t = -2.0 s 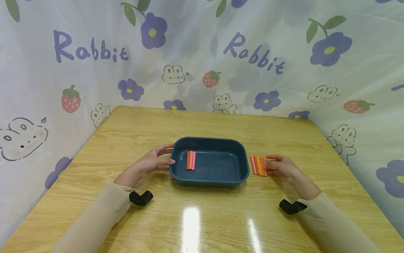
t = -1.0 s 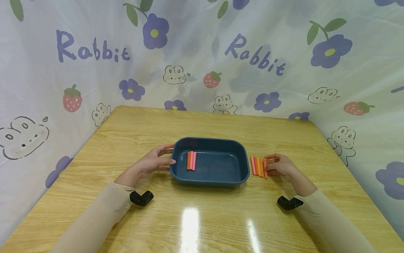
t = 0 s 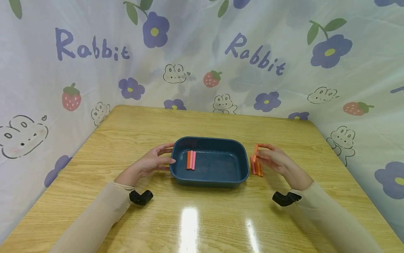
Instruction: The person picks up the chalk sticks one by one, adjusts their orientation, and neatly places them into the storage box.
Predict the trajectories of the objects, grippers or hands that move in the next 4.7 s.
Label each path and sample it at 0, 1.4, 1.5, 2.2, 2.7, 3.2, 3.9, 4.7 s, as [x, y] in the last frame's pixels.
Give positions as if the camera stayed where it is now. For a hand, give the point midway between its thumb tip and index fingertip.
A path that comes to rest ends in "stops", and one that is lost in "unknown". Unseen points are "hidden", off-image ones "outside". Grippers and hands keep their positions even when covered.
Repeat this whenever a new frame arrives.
orange chalk stick: [255, 153] [222, 143] [220, 143] [205, 148] [200, 156] [196, 161] stops
right hand: [252, 149] [218, 138] [216, 138] [198, 146] [192, 157] [190, 158] [197, 145] [222, 140]

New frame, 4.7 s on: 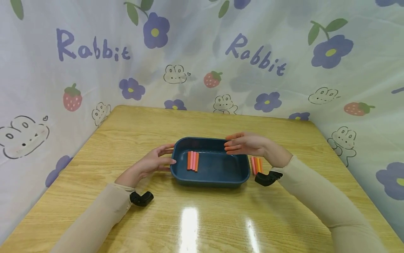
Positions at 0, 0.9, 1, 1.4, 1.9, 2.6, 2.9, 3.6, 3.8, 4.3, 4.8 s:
orange chalk stick: [261, 165] [261, 165] [261, 165] [261, 165] [262, 167] [263, 166] [261, 161] [253, 148] [248, 148] [233, 144] [219, 146]
right hand: [222, 141] [251, 150] [252, 152] [255, 158] [255, 163] [256, 161] [256, 156] [249, 143] [243, 142] [229, 139] [213, 141]

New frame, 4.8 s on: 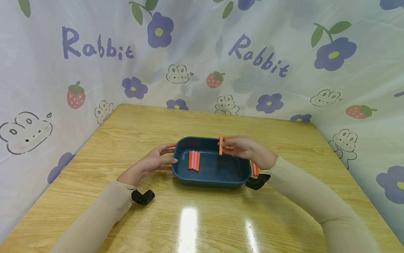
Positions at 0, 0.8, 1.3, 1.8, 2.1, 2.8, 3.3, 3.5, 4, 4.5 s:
orange chalk stick: [221, 145] [208, 147] [204, 158] stops
right hand: [215, 141] [199, 146] [197, 158] [195, 156] [197, 150] [212, 142] [234, 147] [241, 148] [253, 155] [256, 162]

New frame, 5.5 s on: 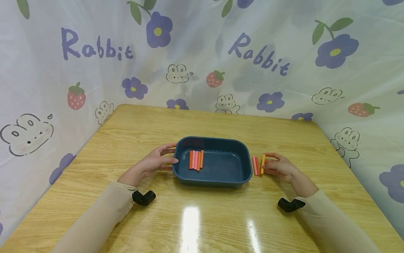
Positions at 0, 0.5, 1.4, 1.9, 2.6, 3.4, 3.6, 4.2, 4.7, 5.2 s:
yellow-orange chalk stick: [263, 164] [261, 157] [248, 146] [238, 141] [220, 141] [206, 149] [205, 153] [204, 159] stops
right hand: [258, 160] [259, 154] [244, 142] [233, 140] [215, 140] [199, 149] [198, 154] [197, 160] [200, 153] [202, 147]

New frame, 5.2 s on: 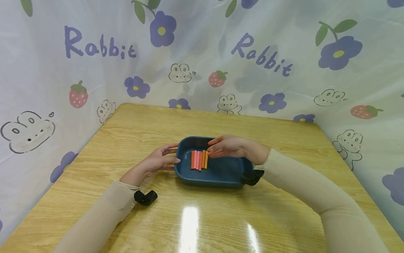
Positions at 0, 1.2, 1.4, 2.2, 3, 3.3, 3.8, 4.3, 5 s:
red-orange chalk stick: [259, 168] [259, 168] [259, 168] [259, 168] [259, 167] [260, 167] [261, 161] [259, 156] [251, 149]
right hand: [204, 147] [244, 146] [249, 147] [258, 156] [252, 165] [253, 164] [256, 158] [256, 152] [247, 145]

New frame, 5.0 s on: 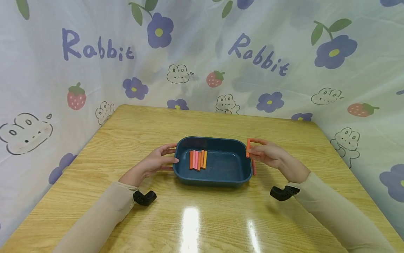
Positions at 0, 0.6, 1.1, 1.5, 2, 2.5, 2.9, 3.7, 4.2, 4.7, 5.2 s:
red-orange chalk stick: [248, 148] [237, 144] [224, 142] [216, 142] [209, 149] [207, 158] stops
right hand: [245, 145] [233, 141] [220, 139] [210, 141] [201, 151] [201, 157] [201, 155] [208, 140] [226, 140] [242, 143] [249, 150]

